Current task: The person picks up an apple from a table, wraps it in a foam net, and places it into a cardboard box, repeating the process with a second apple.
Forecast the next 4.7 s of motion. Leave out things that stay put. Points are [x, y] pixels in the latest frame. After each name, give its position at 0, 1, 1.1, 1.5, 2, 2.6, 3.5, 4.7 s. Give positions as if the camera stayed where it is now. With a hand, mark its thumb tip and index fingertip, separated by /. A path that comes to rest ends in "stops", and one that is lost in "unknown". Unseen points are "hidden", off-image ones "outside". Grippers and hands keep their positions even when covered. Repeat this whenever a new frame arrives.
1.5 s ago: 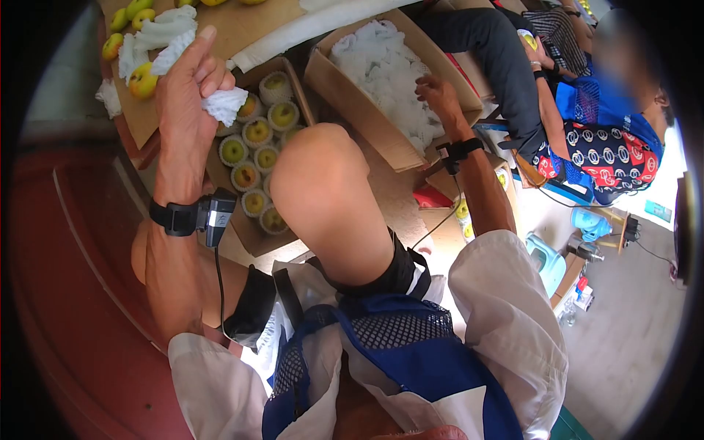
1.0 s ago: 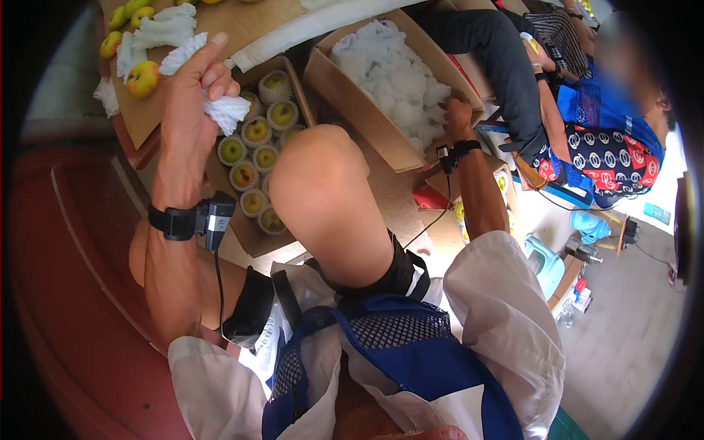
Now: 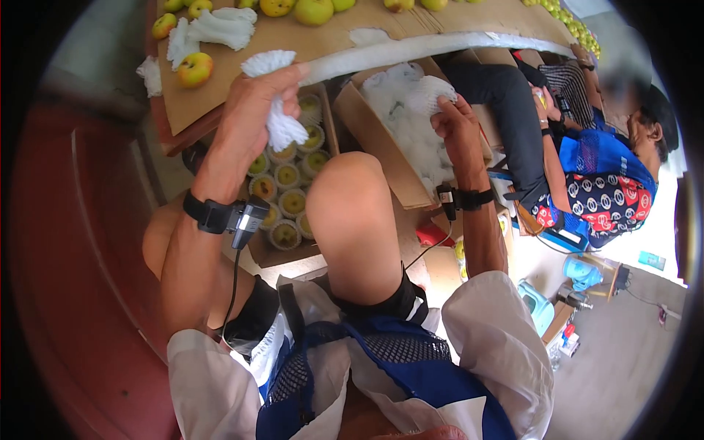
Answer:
bundle of white foam nets: [279, 115] [288, 125] [285, 122] [279, 112] [286, 122] [270, 121] [264, 125] [267, 100]
white foam net sleeve: [432, 95] [346, 91] [338, 85] [319, 67] [333, 78] [309, 80] [308, 87] [325, 84]
left hand: [304, 70]/[301, 69] [325, 94]/[325, 94] [318, 89]/[320, 91] [309, 72]/[309, 76] [322, 91]/[316, 89] [300, 101]/[298, 94] [271, 83]/[280, 81] [287, 98]/[285, 83]
right hand: [440, 99]/[436, 96] [343, 84]/[351, 64] [340, 84]/[346, 65] [348, 75]/[348, 74] [356, 69]/[349, 70] [312, 96]/[319, 85] [336, 94]/[331, 85] [347, 79]/[345, 82]

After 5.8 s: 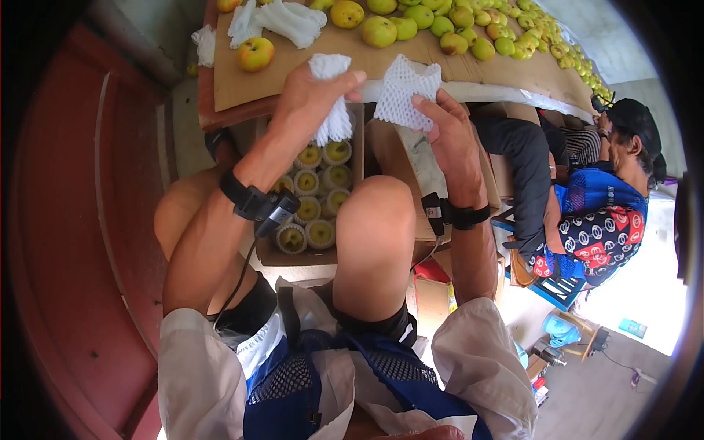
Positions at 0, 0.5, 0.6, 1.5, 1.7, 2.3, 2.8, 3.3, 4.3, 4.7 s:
bundle of white foam nets: [333, 107] [355, 89] [350, 91] [347, 109] [352, 105] [371, 88] [376, 90] [390, 96] [383, 91] [377, 94]
white foam net sleeve: [407, 92] [396, 96] [395, 96] [390, 94] [392, 88] [392, 81] hidden hidden hidden hidden
left hand: [362, 76]/[359, 78] [381, 96]/[369, 79] [379, 93]/[367, 76] [369, 90]/[370, 77] [368, 84]/[371, 70] [382, 72]/[383, 57] [390, 72]/[374, 52] [412, 77]/[407, 78] [409, 51]/[397, 58] [400, 45]/[387, 60]
right hand: [418, 98]/[409, 89] [404, 86]/[393, 79] [402, 85]/[393, 80] [384, 108]/[395, 82] [390, 100]/[397, 79] [394, 83]/[389, 71] [372, 107]/[365, 90] [388, 120]/[373, 109] [417, 132]/[397, 112] [459, 178]/[457, 177]

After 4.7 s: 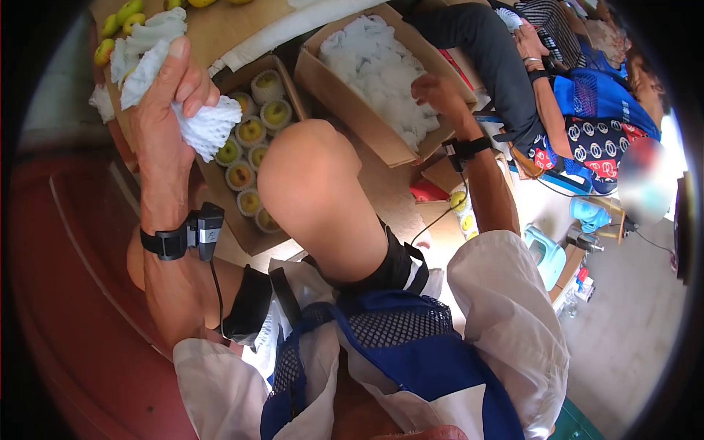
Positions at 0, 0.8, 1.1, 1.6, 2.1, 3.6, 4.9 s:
bundle of white foam nets: [196, 117] [197, 125] [197, 122] [228, 113] [233, 105] [224, 103] [215, 105]
white foam net sleeve: hidden hidden [420, 116] [340, 64] [267, 43] [273, 54] [266, 50]
left hand: [182, 42]/[184, 68] [193, 54]/[192, 68] [202, 55]/[197, 70] [263, 71]/[248, 71] [247, 64]/[245, 55] [223, 66]/[245, 52] [215, 72]/[223, 59]
right hand: [414, 89]/[413, 88] [414, 133]/[417, 127] [426, 106]/[428, 113] [353, 42]/[361, 56] [286, 13]/[295, 31] [309, 19]/[272, 32] [318, 23]/[276, 40]

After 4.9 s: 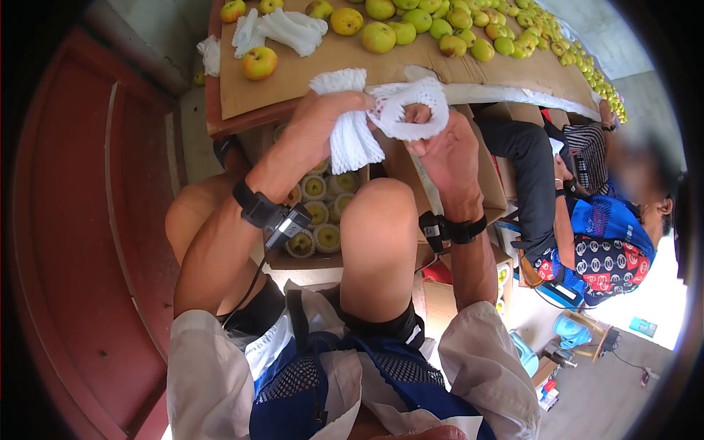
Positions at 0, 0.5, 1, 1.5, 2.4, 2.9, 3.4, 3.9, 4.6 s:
bundle of white foam nets: [349, 125] [350, 130] [350, 132] [343, 121] [340, 108] [344, 116] [333, 127] [343, 116] [345, 101]
white foam net sleeve: [408, 109] [424, 114] [418, 142] [406, 111] [389, 98] [395, 102] [372, 116] [397, 92] [366, 94]
left hand: [366, 101]/[371, 94] [366, 105]/[377, 92] [373, 110]/[385, 106] [367, 101]/[361, 90] [364, 83]/[347, 64] [369, 95]/[365, 80] [355, 103]/[353, 88] [360, 92]/[366, 83] [357, 67]/[367, 65]
right hand: [449, 110]/[418, 106] [454, 100]/[423, 81] [430, 106]/[402, 106] [444, 97]/[423, 90] [435, 102]/[434, 93] [405, 99]/[403, 91] [377, 129]/[390, 108] [397, 102]/[399, 82] [368, 104]/[366, 86]

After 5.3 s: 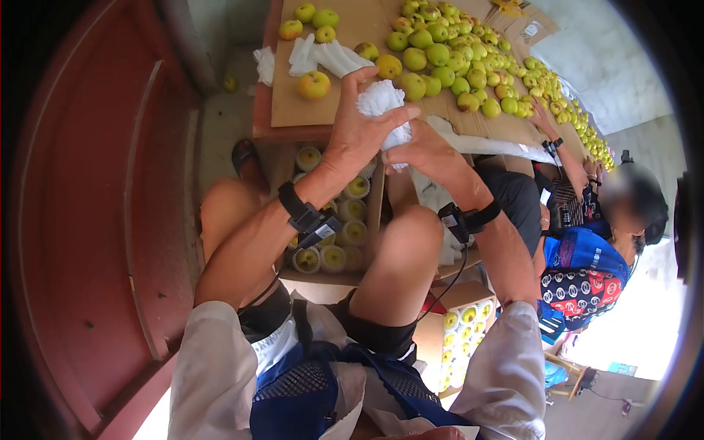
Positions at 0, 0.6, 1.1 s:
bundle of white foam nets: [384, 114] [378, 124] [413, 165]
left hand: [418, 116]/[377, 73] [395, 135]/[367, 76] [382, 158]/[429, 137]
right hand: [387, 158]/[383, 144] [385, 166]/[379, 156] [404, 199]/[388, 191]

